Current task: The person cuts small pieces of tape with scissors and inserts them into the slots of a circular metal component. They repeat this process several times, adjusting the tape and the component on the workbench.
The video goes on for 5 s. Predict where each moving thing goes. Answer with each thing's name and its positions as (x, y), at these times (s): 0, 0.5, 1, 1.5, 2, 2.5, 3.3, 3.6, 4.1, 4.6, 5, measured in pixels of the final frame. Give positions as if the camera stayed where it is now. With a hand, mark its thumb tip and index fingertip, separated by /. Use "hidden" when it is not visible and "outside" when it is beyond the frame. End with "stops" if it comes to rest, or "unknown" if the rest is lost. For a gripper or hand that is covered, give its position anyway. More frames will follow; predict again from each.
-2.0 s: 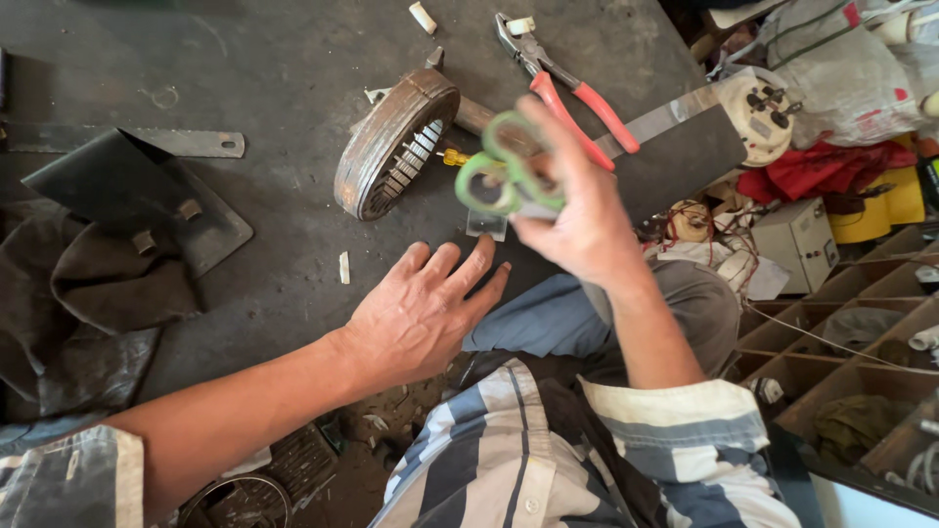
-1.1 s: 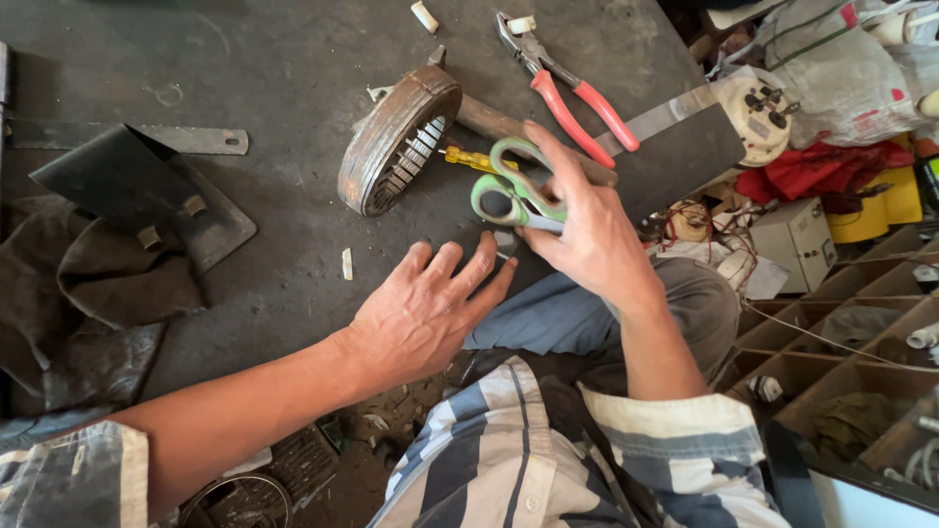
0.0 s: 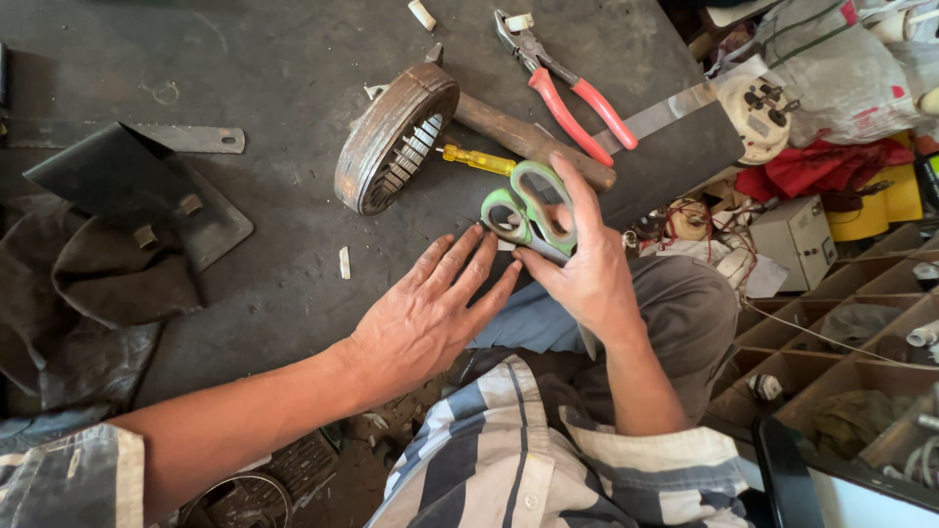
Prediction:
green-handled scissors: (555, 246) (598, 273) (570, 270) (568, 268) (567, 272) (568, 276) (568, 270) (569, 269) (571, 261) (568, 233) (571, 110)
right hand: (519, 254)/(563, 155) (561, 275)/(608, 193) (532, 261)/(583, 183) (527, 259)/(581, 175) (526, 264)/(580, 186) (523, 265)/(580, 185) (524, 264)/(575, 181) (525, 258)/(578, 181) (525, 261)/(574, 180) (523, 232)/(567, 149) (537, 122)/(564, 17)

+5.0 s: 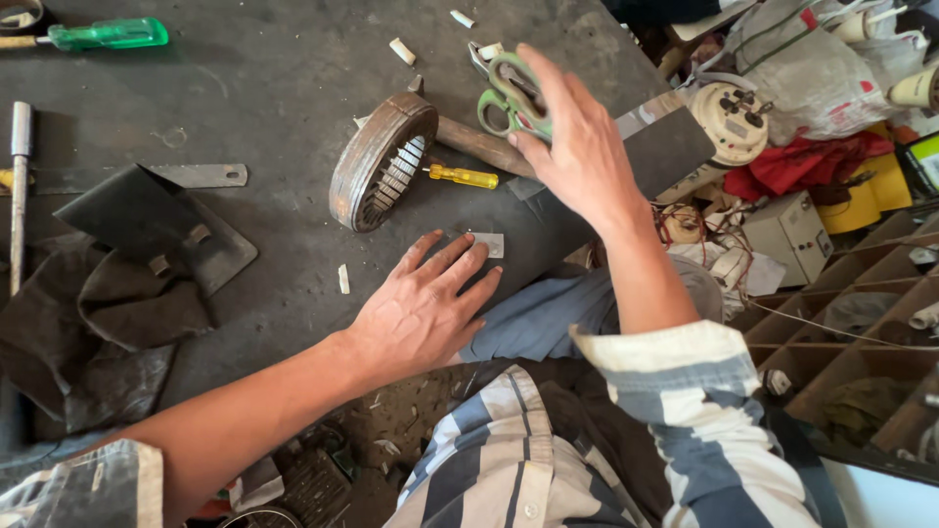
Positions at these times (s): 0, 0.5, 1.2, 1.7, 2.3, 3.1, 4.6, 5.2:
small translucent piece of tape: (487, 245) (488, 247) (479, 228) (471, 253) (468, 256) (468, 270) (471, 227) (435, 193)
left hand: (475, 327)/(491, 272) (474, 322)/(487, 273) (472, 284)/(475, 212) (458, 257)/(458, 195) (448, 254)/(448, 182) (453, 269)/(455, 194) (395, 209)/(326, 116) (385, 197)/(322, 91)
right hand: (513, 139)/(525, 44) (574, 176)/(568, 155) (503, 236)/(502, 226) (492, 254)/(491, 238) (486, 259)/(487, 247) (472, 294)/(471, 254) (467, 235)/(469, 213) (435, 203)/(435, 183)

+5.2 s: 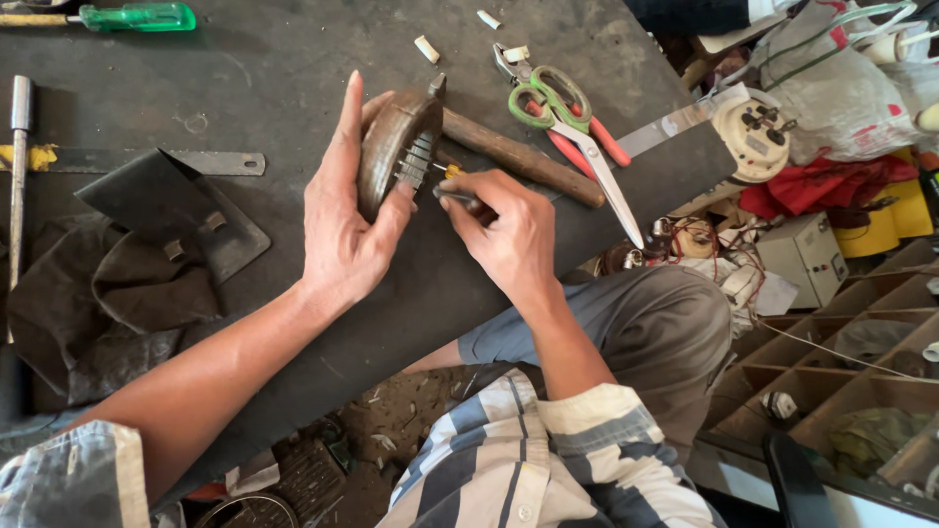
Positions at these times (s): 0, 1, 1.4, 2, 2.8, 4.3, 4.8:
small translucent piece of tape: (449, 192) (432, 172) (431, 180) (432, 187) (434, 185) (428, 181) (422, 173)
left hand: (399, 194)/(345, 84) (416, 178)/(366, 94) (414, 178)/(373, 94) (390, 176)/(376, 104) (389, 177)/(377, 107) (383, 182)/(365, 116) (385, 182)/(363, 113)
right hand: (448, 202)/(450, 182) (433, 192)/(435, 181) (428, 191)/(439, 172) (429, 199)/(437, 175) (438, 202)/(445, 180) (436, 196)/(436, 166) (434, 190)/(434, 155)

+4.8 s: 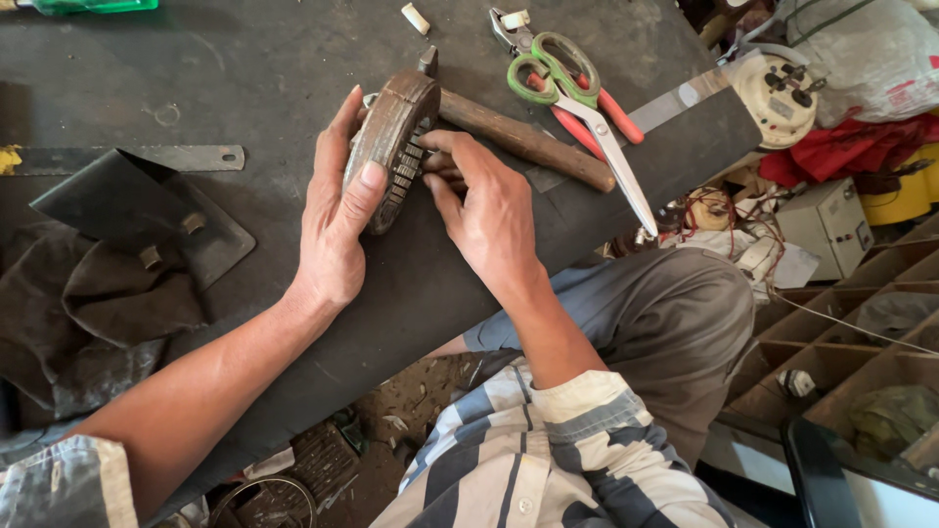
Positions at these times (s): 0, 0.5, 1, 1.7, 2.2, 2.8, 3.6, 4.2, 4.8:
left hand: (375, 172)/(352, 93) (368, 166)/(332, 82) (358, 173)/(341, 82) (367, 170)/(348, 91) (368, 171)/(351, 90) (374, 169)/(359, 91) (371, 168)/(357, 89) stops
right hand: (432, 176)/(430, 138) (494, 153)/(498, 111) (469, 158)/(476, 115) (432, 188)/(432, 143) (430, 183)/(429, 145) (425, 176)/(430, 151) (437, 164)/(435, 136) (450, 158)/(447, 130) (443, 172)/(439, 132)

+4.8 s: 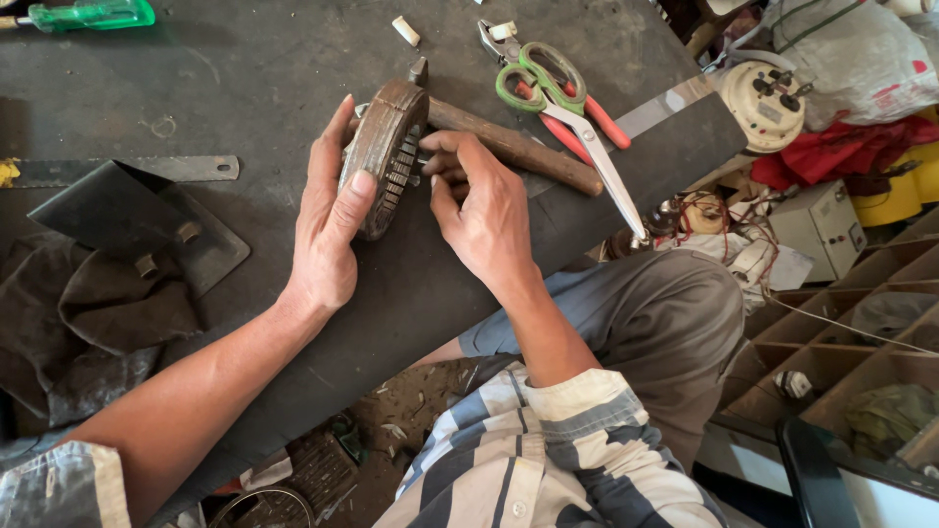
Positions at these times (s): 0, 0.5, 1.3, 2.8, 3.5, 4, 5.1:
small translucent piece of tape: (421, 161) (417, 168) hidden (328, 134) (430, 202) (470, 265) (464, 272)
left hand: (364, 178)/(344, 103) (366, 181)/(346, 105) (367, 180)/(352, 103) (315, 119)/(309, 53) (386, 207)/(383, 122) (470, 282)/(465, 196) (462, 278)/(468, 216)
right hand: (435, 181)/(431, 142) (422, 193)/(424, 154) (416, 182)/(420, 158) (419, 172)/(392, 146) (467, 209)/(487, 165) (485, 257)/(475, 237) (537, 224)/(525, 210)

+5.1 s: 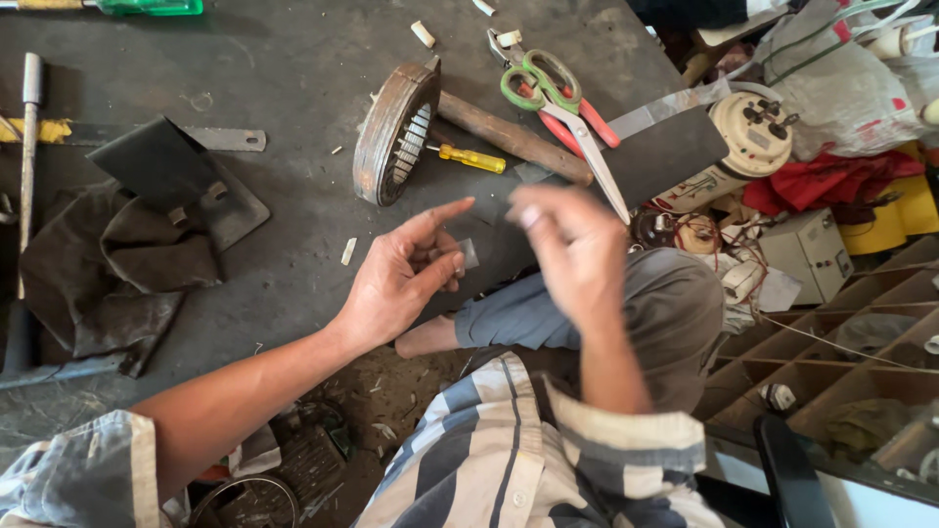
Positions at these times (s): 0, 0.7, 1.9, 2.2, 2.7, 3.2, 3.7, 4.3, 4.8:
green-handled scissors: (568, 119) (675, 103) (589, 342) (569, 360) (529, 346) (494, 347) (483, 329) (492, 325) (602, 179)
right hand: (530, 212)/(520, 199) (653, 135)/(700, 71) (635, 393)/(616, 332) (618, 400)/(577, 346) (526, 397)/(535, 345) (490, 418)/(485, 348) (469, 391)/(470, 329) (472, 381)/(477, 324) (583, 253)/(632, 182)

